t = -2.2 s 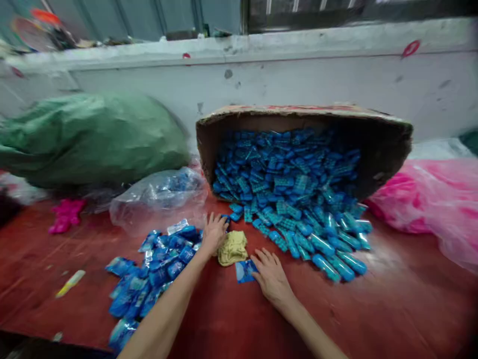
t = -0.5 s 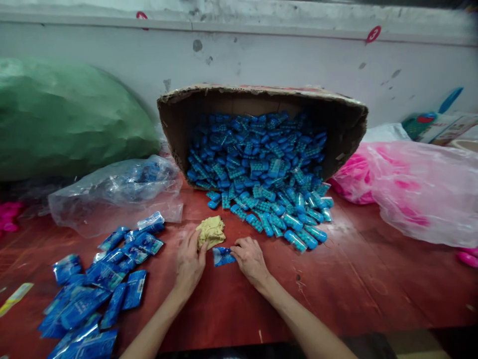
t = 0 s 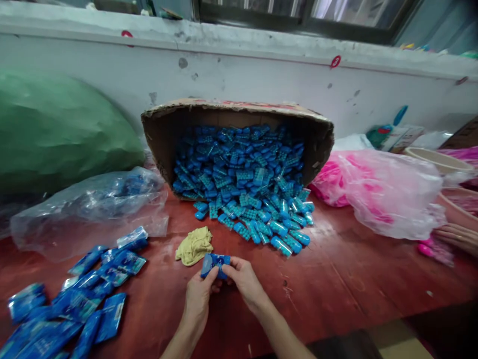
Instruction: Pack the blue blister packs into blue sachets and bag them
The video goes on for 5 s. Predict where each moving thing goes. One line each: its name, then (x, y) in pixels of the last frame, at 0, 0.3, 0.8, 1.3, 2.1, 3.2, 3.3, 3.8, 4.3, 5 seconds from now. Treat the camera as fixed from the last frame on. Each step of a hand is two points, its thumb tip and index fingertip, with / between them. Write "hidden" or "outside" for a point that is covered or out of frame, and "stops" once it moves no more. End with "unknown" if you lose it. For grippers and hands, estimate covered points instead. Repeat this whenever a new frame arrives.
blue sachet: (215, 265) (218, 260) (221, 262) (213, 269) (211, 274) (222, 280) (223, 281) (211, 280) (118, 282) hidden
blue blister pack: hidden hidden hidden (239, 266) (234, 282) (233, 294) (233, 293) hidden hidden hidden
bunch of loose blue blister packs: (243, 214) (243, 214) (243, 214) (243, 214) (243, 214) (243, 214) (243, 214) (243, 214) (243, 214) (239, 200)
left hand: (219, 267)/(219, 270) (221, 257)/(221, 259) (221, 261)/(219, 267) (208, 269)/(210, 276) (211, 269)/(211, 272) (228, 285)/(232, 278) (228, 285)/(232, 278) (215, 280)/(219, 281) (137, 284)/(121, 268) (192, 188)/(181, 187)
right hand: (222, 265)/(221, 266) (224, 254)/(225, 265) (246, 239)/(248, 233) (243, 258)/(240, 255) (235, 276)/(229, 268) (233, 300)/(227, 266) (233, 298)/(228, 266) (234, 289)/(229, 265) (225, 248)/(219, 238) (242, 185)/(241, 174)

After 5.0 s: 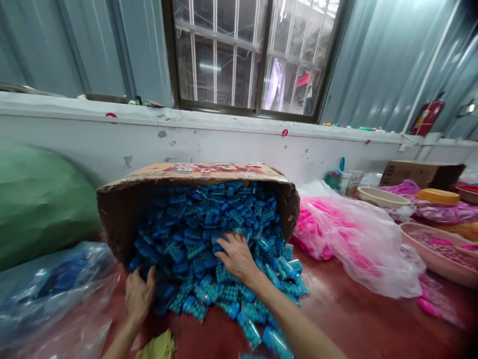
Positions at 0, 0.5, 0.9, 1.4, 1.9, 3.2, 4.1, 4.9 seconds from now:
bunch of loose blue blister packs: (213, 279) (226, 286) (256, 317) (257, 326) (251, 314) stops
left hand: (155, 265)/(141, 265) (201, 268)/(190, 263) (226, 299)/(218, 284) outside/(162, 335) outside outside outside outside
right hand: (217, 255)/(215, 241) (214, 260)/(217, 245) (235, 280)/(235, 263) outside/(225, 338) outside outside unknown

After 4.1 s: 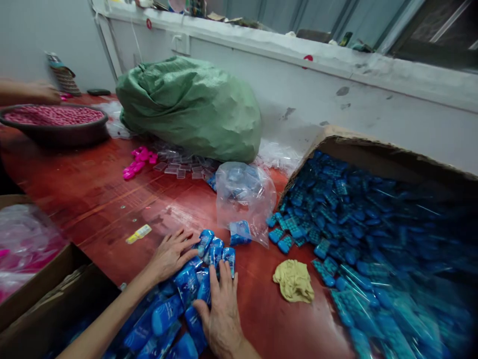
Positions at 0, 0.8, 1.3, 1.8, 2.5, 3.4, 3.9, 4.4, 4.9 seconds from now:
yellow cloth: (294, 280) (294, 280) (294, 280) (294, 280) (294, 280) (294, 280) (300, 275) (339, 308) (339, 308)
bunch of empty blue sachets: hidden hidden hidden (237, 230) (236, 228) (241, 231) (293, 286) (301, 291) (300, 292)
pile of filled blue sachets: (183, 294) (188, 269) (176, 288) hidden hidden hidden hidden hidden hidden
left hand: (195, 251)/(199, 240) (198, 241)/(196, 228) (177, 287)/(183, 270) (209, 256)/(211, 253) (240, 223)/(242, 219) (237, 236)/(238, 236) (298, 285)/(284, 277) (307, 292)/(296, 279) (305, 292)/(292, 279)
right hand: (195, 303)/(210, 266) (245, 247)/(248, 235) (187, 292)/(195, 282) (245, 227)/(239, 222) (238, 232)/(240, 226) (247, 237)/(242, 234) (296, 277)/(299, 261) (314, 265)/(304, 259) (282, 235)/(280, 228)

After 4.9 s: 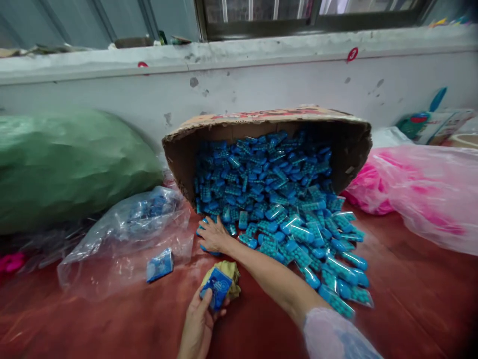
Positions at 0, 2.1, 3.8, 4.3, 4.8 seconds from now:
bunch of empty blue sachets: (216, 288) (243, 315) hidden hidden hidden
left hand: (213, 287)/(212, 279) (237, 295)/(240, 298) (242, 292)/(243, 302) unknown
right hand: (200, 241)/(198, 234) (240, 293)/(238, 302) (244, 294)/(242, 304) (247, 297)/(244, 306) (246, 289)/(243, 295)

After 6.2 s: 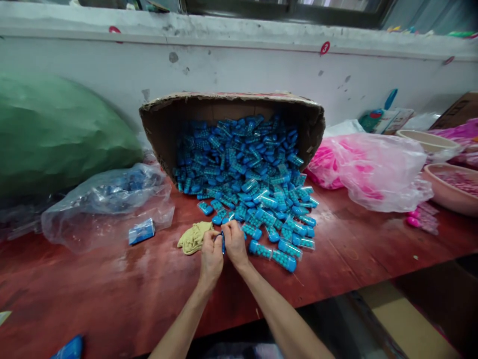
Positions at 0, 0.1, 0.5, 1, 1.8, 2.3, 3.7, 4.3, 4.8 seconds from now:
yellow cloth: (194, 237) (194, 237) (194, 237) (194, 237) (202, 230) (195, 212) (194, 230) (178, 224) hidden
bunch of empty blue sachets: (223, 242) (224, 243) (219, 251) (218, 253) (213, 255) stops
right hand: (225, 229)/(221, 234) (227, 229)/(223, 234) (222, 241)/(223, 241) (225, 243)/(226, 242) (222, 231)/(215, 224) (216, 254)/(216, 235) (215, 274)/(210, 259) (213, 293)/(209, 270) (227, 252)/(219, 244)

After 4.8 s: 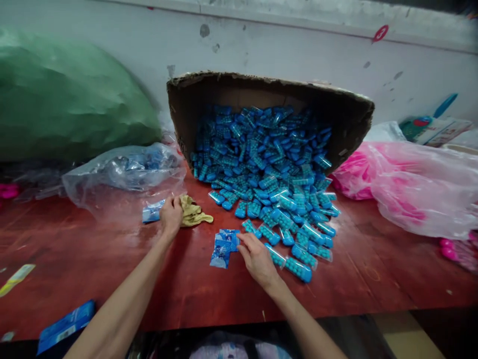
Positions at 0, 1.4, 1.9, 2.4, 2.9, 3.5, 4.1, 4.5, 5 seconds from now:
yellow cloth: hidden (188, 216) (188, 216) (189, 213) (195, 207) (229, 228) (231, 226) (227, 217) (224, 213)
bunch of empty blue sachets: (225, 247) (229, 245) (230, 251) (224, 254) (231, 258) stops
right hand: (238, 246)/(231, 237) (235, 250)/(228, 235) (235, 242)/(227, 232) (224, 244)/(219, 228) (199, 211)/(197, 210) (240, 237)/(235, 224) (236, 257)/(228, 246) (231, 237)/(227, 225) (231, 228)/(222, 219)

